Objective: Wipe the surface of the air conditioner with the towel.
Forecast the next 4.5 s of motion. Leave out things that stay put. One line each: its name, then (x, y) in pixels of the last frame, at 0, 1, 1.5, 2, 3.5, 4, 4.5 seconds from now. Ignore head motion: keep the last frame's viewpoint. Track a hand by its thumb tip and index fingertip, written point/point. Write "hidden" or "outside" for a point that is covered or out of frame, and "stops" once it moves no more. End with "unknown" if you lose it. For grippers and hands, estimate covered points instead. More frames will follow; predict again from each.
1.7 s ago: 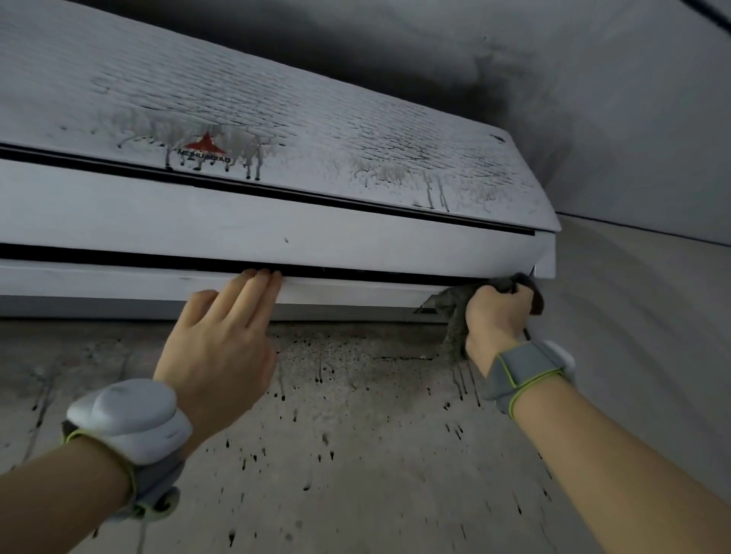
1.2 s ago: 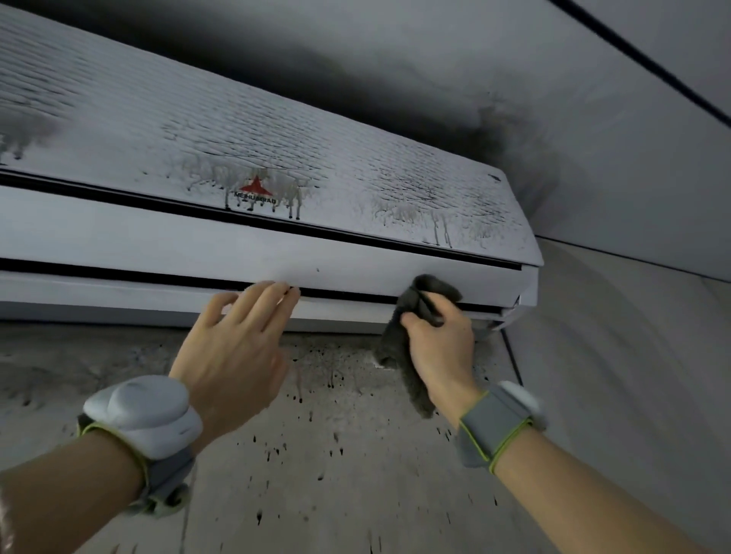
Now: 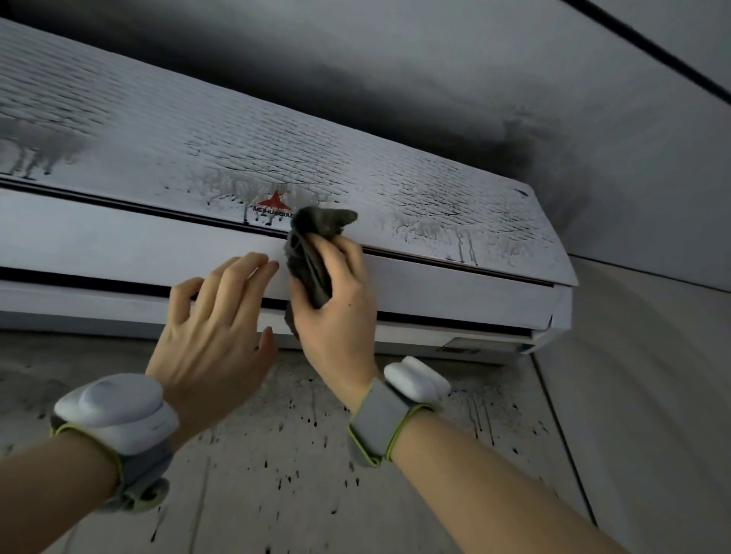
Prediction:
dark grey towel: (310, 257) outside (330, 195) (592, 261) (553, 237) (544, 240) (526, 233)
left hand: (265, 329)/(262, 266) outside (102, 336)/(150, 269) (361, 337)/(374, 280) (386, 302)/(396, 265) (373, 311)/(380, 273) (388, 302)/(394, 268)
right hand: (294, 270)/(304, 228) outside (316, 213)/(343, 178) (577, 279)/(578, 258) (567, 261)/(538, 232) (557, 262)/(528, 233) (540, 260)/(511, 227)

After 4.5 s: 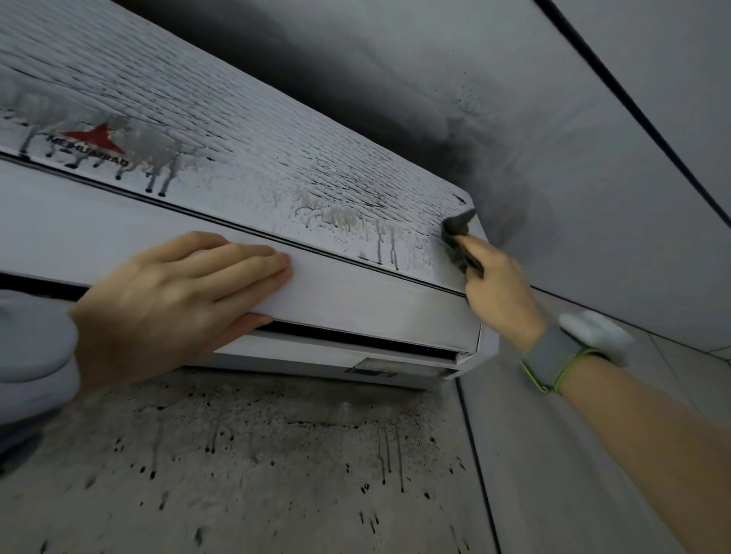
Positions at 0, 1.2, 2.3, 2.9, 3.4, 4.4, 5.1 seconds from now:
dark grey towel: (459, 240) (365, 234) (341, 193) (298, 191) (263, 204) (298, 179) (244, 192)
left hand: (273, 306)/(287, 260) (236, 266)/(271, 259) (161, 264)/(219, 226) (14, 257)/(90, 182) outside/(79, 174) outside/(60, 188) outside
right hand: (471, 273)/(444, 231) (395, 277)/(361, 219) (362, 231)/(324, 175) (333, 232)/(285, 175) (309, 247)/(255, 188) (285, 211)/(298, 178) (233, 228)/(239, 178)

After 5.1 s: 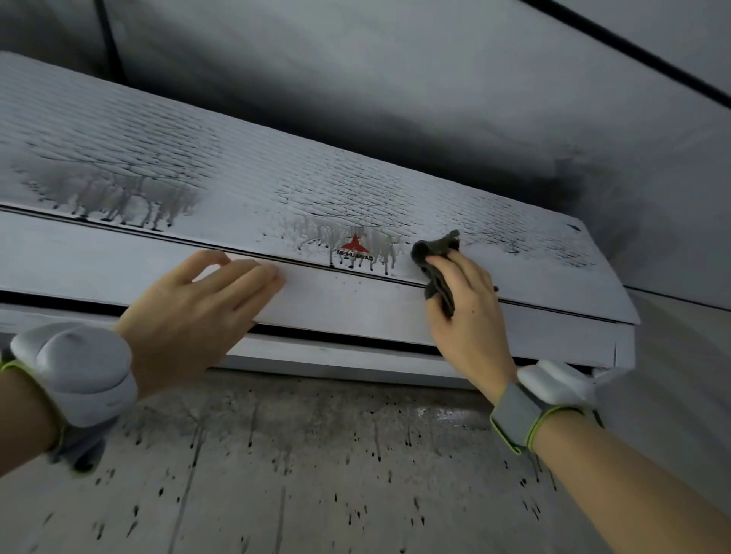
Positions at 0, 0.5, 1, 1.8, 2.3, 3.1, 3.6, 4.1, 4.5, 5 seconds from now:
dark grey towel: (436, 265) (378, 251) (346, 256) (346, 226) (302, 223) (174, 218) (129, 208) (90, 220) (78, 181) (19, 181)
left hand: (255, 307)/(266, 270) (237, 315)/(268, 276) (234, 311)/(269, 275) (211, 322)/(261, 277) (199, 321)/(255, 279) outside/(12, 239) outside outside outside outside
right hand: (432, 290)/(430, 255) (387, 284)/(377, 237) (359, 303)/(341, 250) (351, 263)/(338, 215) (307, 268)/(294, 219) (195, 268)/(165, 216) (149, 255)/(116, 198) (105, 273)/(71, 212) (90, 225)/(67, 170) (35, 227)/(6, 168)

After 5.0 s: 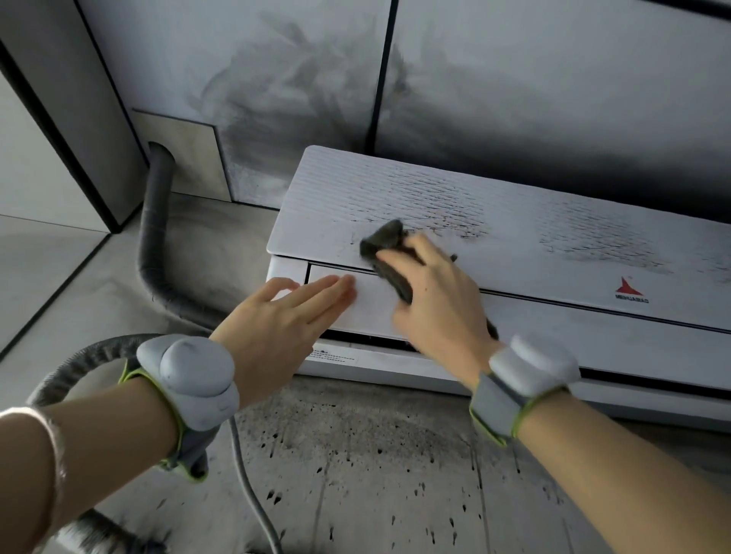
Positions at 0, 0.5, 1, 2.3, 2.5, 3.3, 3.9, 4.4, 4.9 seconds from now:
dark grey towel: (391, 252) (365, 246) (321, 255) (368, 319) (380, 339) (372, 238) (292, 179) (305, 161) (297, 186)
left hand: (297, 357)/(336, 289) (306, 366)/(332, 296) (277, 383)/(309, 300) (338, 308)/(340, 284) (298, 325)/(311, 302) (346, 257)/(386, 201) (286, 229)/(272, 228) (293, 234)/(277, 227) (291, 232)/(276, 223)
right hand: (402, 288)/(379, 244) (379, 284)/(353, 238) (328, 289)/(309, 246) (383, 300)/(360, 286) (416, 327)/(401, 311) (368, 241)/(372, 191) (295, 190)/(290, 164) (307, 169)/(308, 141) (297, 202)/(292, 161)

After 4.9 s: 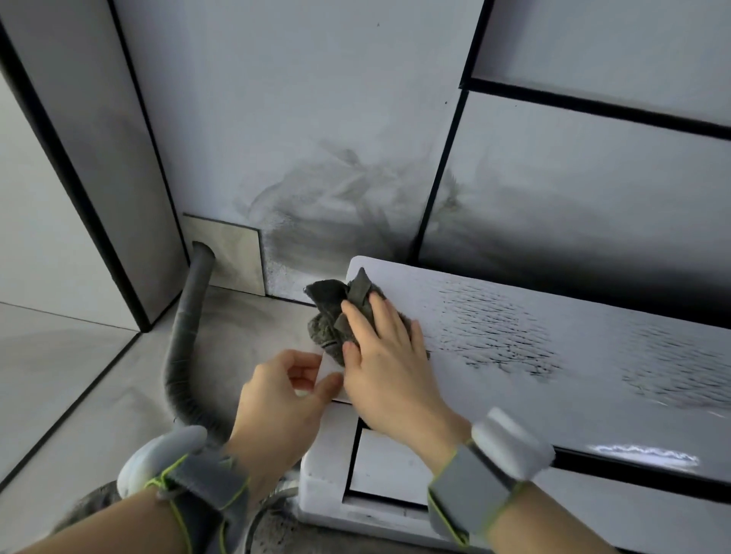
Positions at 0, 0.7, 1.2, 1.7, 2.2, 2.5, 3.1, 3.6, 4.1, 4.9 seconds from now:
dark grey towel: (348, 313) (386, 298) (394, 324) (459, 285) (512, 281) (481, 342) (558, 360) (606, 363) (598, 320) (691, 329)
left hand: (340, 367)/(324, 353) (337, 370)/(326, 360) (337, 369)/(320, 347) (446, 397)/(450, 379) (443, 400)/(437, 386) (445, 404)/(438, 387) (522, 438)/(502, 405) (629, 450)/(599, 438) (631, 452)/(600, 436) (644, 452)/(606, 435)
right hand: (349, 332)/(345, 285) (397, 316)/(392, 283) (404, 349)/(392, 310) (460, 309)/(450, 278) (518, 295)/(505, 271) (509, 363)/(485, 326) (588, 384)/(555, 345) (641, 388)/(605, 350) (631, 340)/(600, 310) (717, 354)/(683, 322)

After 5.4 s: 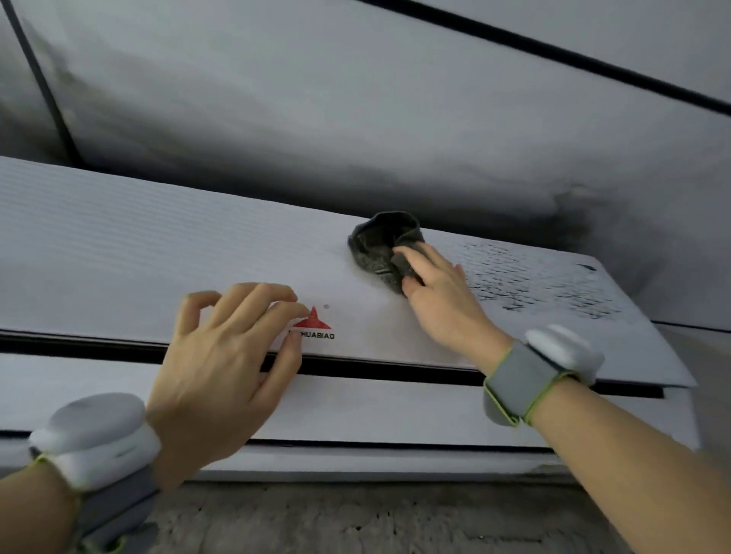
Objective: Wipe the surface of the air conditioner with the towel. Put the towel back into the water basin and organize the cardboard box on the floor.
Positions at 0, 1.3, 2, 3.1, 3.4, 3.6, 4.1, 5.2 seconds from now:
dark grey towel: (387, 248) (598, 285) (563, 241) (387, 223) (589, 255) (562, 267) (432, 269) outside
left hand: (293, 332)/(303, 323) (405, 333)/(403, 336) (406, 334)/(405, 338) (403, 337)/(406, 336) (401, 335)/(405, 336) (392, 334)/(393, 336) (412, 348)/(405, 340) outside
right hand: (403, 270)/(387, 241) (609, 310)/(594, 285) (556, 263)/(546, 245) (412, 244)/(395, 222) (587, 278)/(585, 258) (559, 288)/(551, 265) (460, 293)/(440, 263) outside

